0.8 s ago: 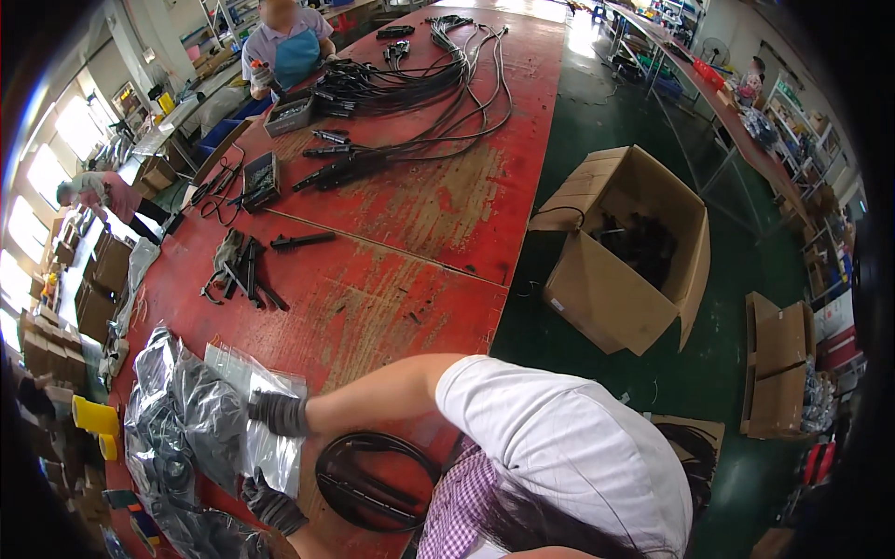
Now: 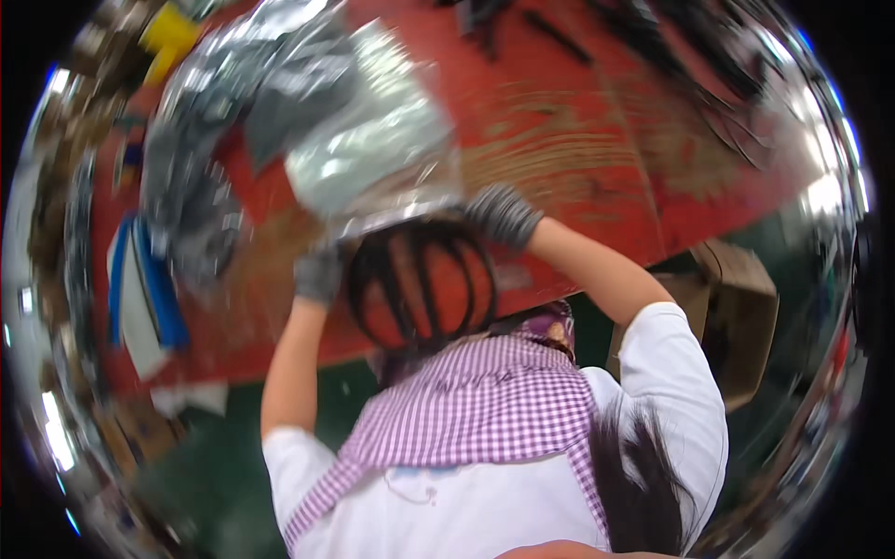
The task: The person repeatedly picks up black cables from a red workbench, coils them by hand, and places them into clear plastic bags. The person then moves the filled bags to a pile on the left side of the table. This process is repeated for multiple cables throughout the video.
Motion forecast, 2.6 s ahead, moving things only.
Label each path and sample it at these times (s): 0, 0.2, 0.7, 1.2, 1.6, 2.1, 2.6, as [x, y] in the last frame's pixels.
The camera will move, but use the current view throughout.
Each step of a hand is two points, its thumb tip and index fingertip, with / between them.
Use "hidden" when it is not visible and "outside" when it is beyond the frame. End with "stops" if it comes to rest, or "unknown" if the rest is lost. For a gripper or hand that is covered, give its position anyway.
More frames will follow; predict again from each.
coiled black cable: [421, 284] [421, 284] [421, 284] [413, 283] [298, 384] [143, 219] [188, 223]
clear plastic bag: [389, 157] [355, 151] [439, 210] [418, 271] [325, 358] [139, 208] [190, 219]
left hand: [337, 251]/[332, 236] [317, 218]/[310, 215] [364, 289]/[365, 283] [419, 374]/[423, 361] [234, 426]/[238, 414] [106, 303]/[107, 300] [410, 249]/[415, 239]
right hand: [469, 219]/[459, 208] [438, 194]/[415, 173] [514, 309]/[481, 274] [524, 329]/[491, 321] [503, 238]/[432, 215] [172, 153]/[158, 141] [590, 88]/[589, 84]

